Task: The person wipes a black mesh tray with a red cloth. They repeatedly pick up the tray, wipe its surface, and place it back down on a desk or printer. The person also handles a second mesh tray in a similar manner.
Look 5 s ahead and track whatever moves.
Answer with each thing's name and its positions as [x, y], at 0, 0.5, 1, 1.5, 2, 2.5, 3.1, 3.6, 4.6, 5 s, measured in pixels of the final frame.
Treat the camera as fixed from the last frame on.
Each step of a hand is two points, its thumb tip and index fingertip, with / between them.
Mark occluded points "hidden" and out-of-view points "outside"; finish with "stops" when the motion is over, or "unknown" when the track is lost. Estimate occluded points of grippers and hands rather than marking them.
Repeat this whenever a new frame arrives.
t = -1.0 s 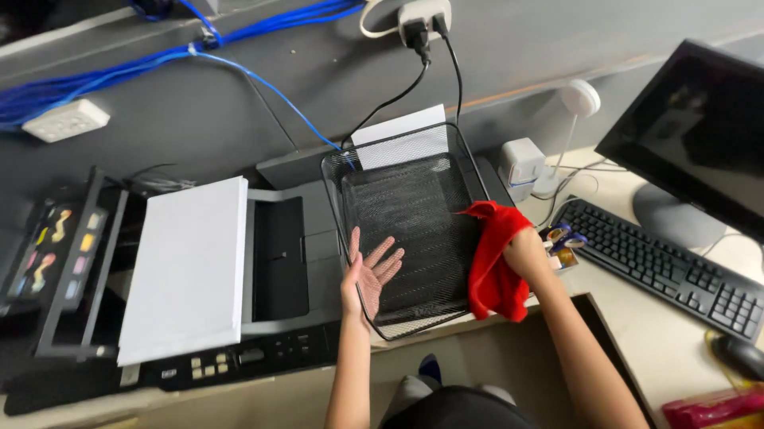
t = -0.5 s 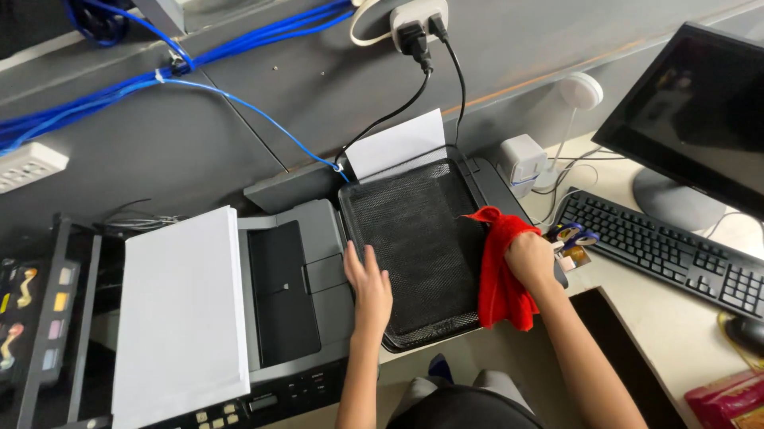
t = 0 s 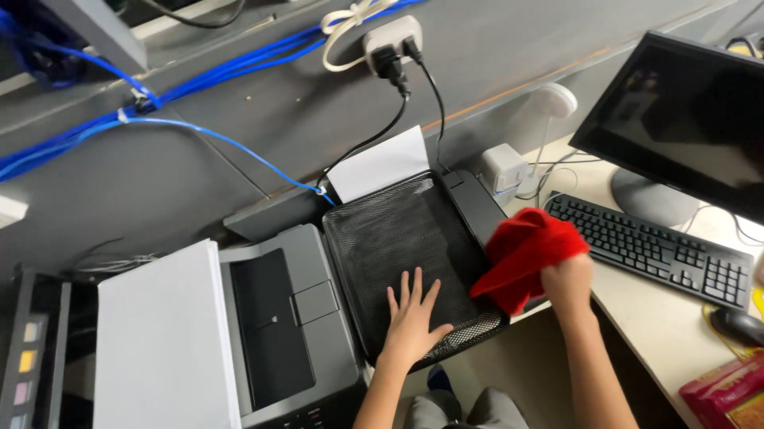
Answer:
red cloth: [528, 257] [629, 340] outside outside outside outside outside hidden hidden outside
left hand: [452, 328]/[435, 279] [545, 350]/[543, 307] outside outside outside outside outside outside outside outside
right hand: [545, 259]/[544, 247] [661, 347]/[660, 317] outside outside outside outside outside unknown

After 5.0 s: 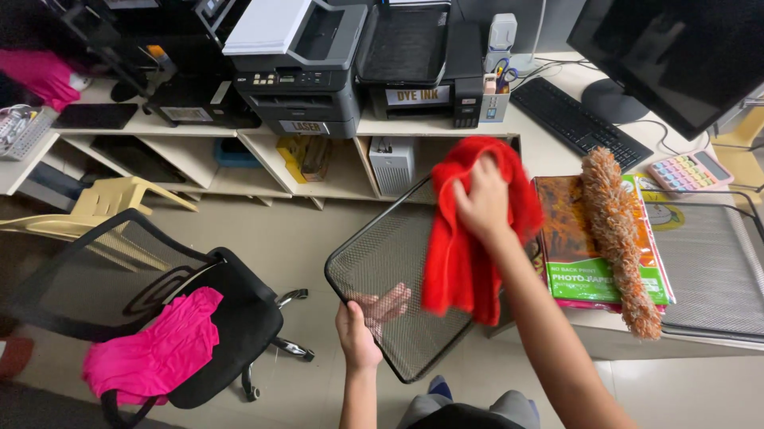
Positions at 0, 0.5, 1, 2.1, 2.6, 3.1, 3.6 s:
black mesh tray: [424, 274] [422, 231] [426, 245] [419, 197] [425, 205] [435, 267] [423, 238]
red cloth: [477, 226] [427, 239] [518, 186] [479, 207] [432, 235] [485, 217] [459, 232]
left hand: [352, 301]/[373, 294] [341, 267]/[357, 254] [338, 266]/[359, 265] [345, 252]/[365, 242] [357, 239]/[376, 230] [350, 275]/[369, 275] [346, 247]/[353, 243]
right hand: [451, 186]/[462, 165] [378, 306]/[375, 277] [477, 178]/[491, 172] [457, 186]/[472, 188] [398, 292]/[395, 283] [466, 181]/[485, 168] [489, 216]/[487, 203]

